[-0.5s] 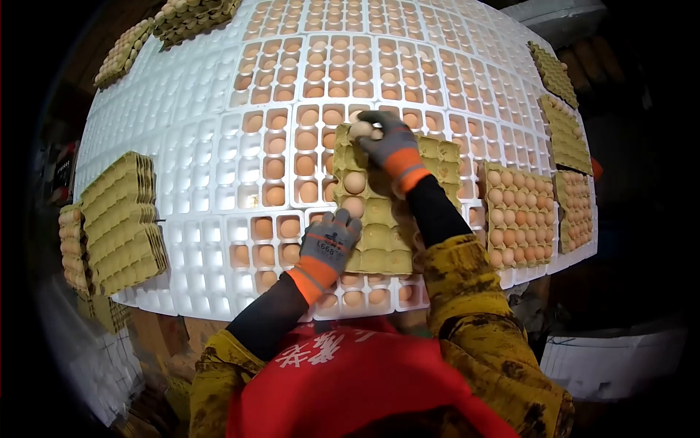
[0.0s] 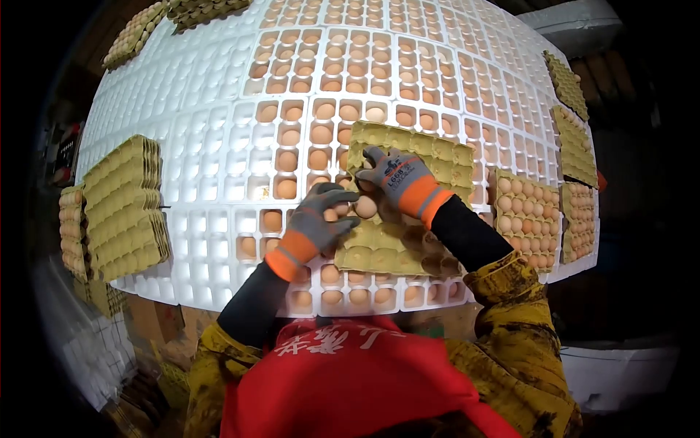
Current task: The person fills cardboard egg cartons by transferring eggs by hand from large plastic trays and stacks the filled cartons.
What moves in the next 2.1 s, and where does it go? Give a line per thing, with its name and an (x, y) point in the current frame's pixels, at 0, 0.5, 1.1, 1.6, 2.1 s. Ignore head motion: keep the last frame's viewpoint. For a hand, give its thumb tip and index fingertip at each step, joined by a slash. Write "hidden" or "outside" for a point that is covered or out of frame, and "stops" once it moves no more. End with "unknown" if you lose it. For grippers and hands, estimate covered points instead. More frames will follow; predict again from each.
brown egg: (365, 206) (302, 185) (227, 161) stops
brown egg: (366, 182) (362, 153) (299, 158) (261, 163) (261, 163)
pale egg: (381, 145) (385, 165) hidden hidden hidden
left hand: (349, 221)/(352, 191) (302, 200)/(290, 173) (230, 187)/(231, 165) (244, 144)/(237, 120) (363, 258)/(349, 219)
right hand: (381, 189)/(366, 179) (360, 175)/(356, 143) (245, 130)/(251, 118) (282, 193)/(275, 171) (457, 247)/(475, 226)

